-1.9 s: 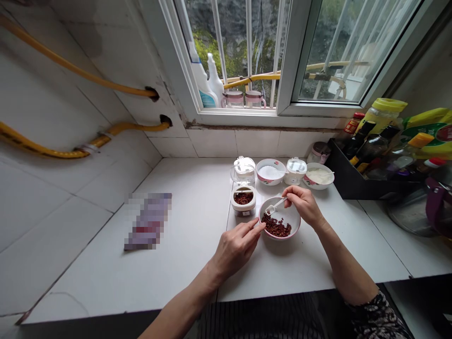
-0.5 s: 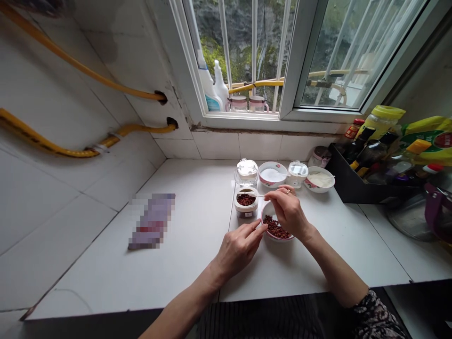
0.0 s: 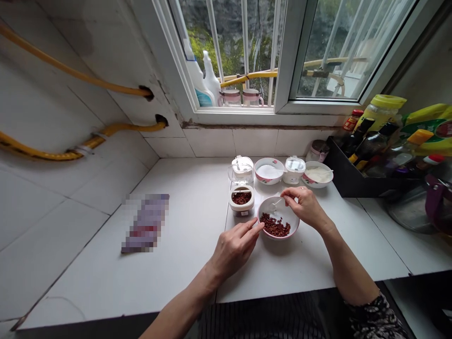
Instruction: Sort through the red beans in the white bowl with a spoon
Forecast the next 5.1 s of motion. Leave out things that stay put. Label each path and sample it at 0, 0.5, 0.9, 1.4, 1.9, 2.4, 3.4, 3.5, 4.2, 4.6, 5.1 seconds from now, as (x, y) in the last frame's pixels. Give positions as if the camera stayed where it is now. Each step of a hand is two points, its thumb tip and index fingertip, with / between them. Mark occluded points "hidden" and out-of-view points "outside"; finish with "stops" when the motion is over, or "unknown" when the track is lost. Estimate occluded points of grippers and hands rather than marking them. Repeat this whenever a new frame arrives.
small white plastic spoon: (278, 202) (275, 205) (272, 210) (275, 205) (263, 192) (268, 193) (275, 208) (275, 208) (275, 205) (274, 202) (252, 195)
right hand: (285, 197)/(280, 200) (285, 196)/(281, 201) (280, 201)/(277, 208) (285, 196)/(282, 199) (275, 188)/(273, 190) (283, 189)/(277, 191) (284, 197)/(280, 203) (284, 197)/(280, 203) (283, 195)/(281, 199) (283, 191)/(281, 194) (265, 197)/(257, 201)

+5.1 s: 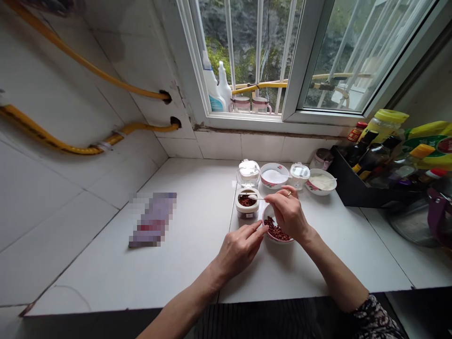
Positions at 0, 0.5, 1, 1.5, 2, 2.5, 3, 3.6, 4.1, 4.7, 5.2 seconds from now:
small white plastic spoon: (258, 198) (281, 209) (275, 213) (277, 212) (276, 214) (279, 210) (277, 202) (271, 195) (278, 212) stops
right hand: (271, 201)/(263, 204) (287, 200)/(282, 205) (283, 202)/(279, 206) (286, 201)/(281, 205) (285, 203)/(282, 206) (287, 200)/(284, 202) (286, 193)/(285, 195) (287, 195)/(280, 196) (284, 205)/(278, 209) (288, 200)/(284, 204) (287, 202)/(282, 206)

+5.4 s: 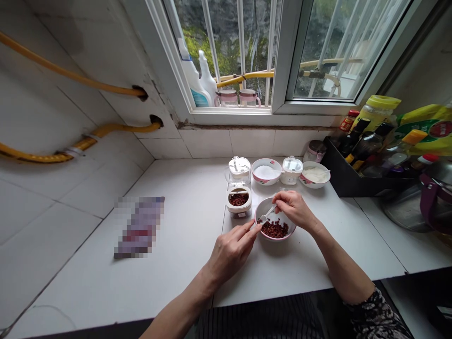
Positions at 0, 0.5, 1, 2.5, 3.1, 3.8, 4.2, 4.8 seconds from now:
small white plastic spoon: (269, 212) (272, 207) (259, 193) (271, 212) (273, 211) (272, 200) (249, 195) (275, 210)
right hand: (278, 201)/(274, 206) (280, 196)/(278, 199) (273, 186)/(269, 187) (280, 202)/(276, 208) (282, 201)/(279, 205) (282, 191)/(280, 193) (262, 195)/(254, 195) (283, 201)/(278, 206)

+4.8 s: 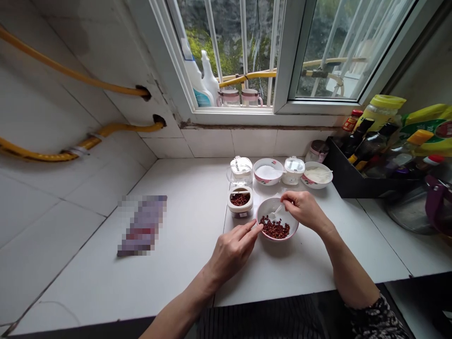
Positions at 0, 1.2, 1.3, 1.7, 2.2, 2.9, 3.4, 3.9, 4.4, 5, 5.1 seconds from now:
small white plastic spoon: (276, 210) (270, 197) (265, 195) (250, 194) (278, 203) (274, 207) (273, 206) (252, 193) (276, 204) (273, 207) (272, 207)
right hand: (285, 201)/(279, 206) (281, 189)/(279, 191) (275, 187)/(274, 189) (262, 195)/(254, 195) (288, 193)/(283, 197) (282, 197)/(279, 201) (282, 196)/(281, 198) (264, 192)/(258, 192) (288, 196)/(282, 199) (282, 197)/(279, 200) (281, 197)/(279, 200)

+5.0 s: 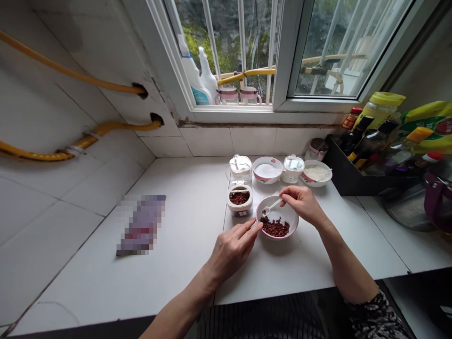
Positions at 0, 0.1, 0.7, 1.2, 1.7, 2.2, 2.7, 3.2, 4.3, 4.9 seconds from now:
small white plastic spoon: (273, 205) (272, 205) (272, 204) (273, 204) (264, 189) (272, 192) (271, 209) (272, 206) (274, 196) (274, 210)
right hand: (282, 195)/(278, 199) (281, 195)/(279, 199) (283, 194)/(279, 197) (282, 194)/(279, 198) (276, 183)/(275, 184) (286, 185)/(281, 187) (278, 199)/(275, 204) (281, 195)/(280, 196) (284, 189)/(279, 192) (280, 201)/(277, 207)

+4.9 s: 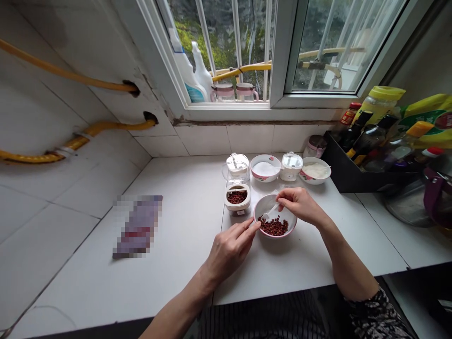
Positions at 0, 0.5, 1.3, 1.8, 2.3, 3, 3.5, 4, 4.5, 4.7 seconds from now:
small white plastic spoon: (272, 209) (272, 206) (246, 191) (274, 201) (270, 207) (270, 199) (246, 192) (272, 206) stops
right hand: (278, 200)/(275, 206) (280, 195)/(279, 199) (257, 190)/(251, 190) (285, 193)/(281, 197) (277, 197)/(276, 201) (279, 189)/(279, 191) (258, 193)/(253, 194) (282, 198)/(278, 203) (278, 194)/(278, 198) (280, 192)/(279, 195)

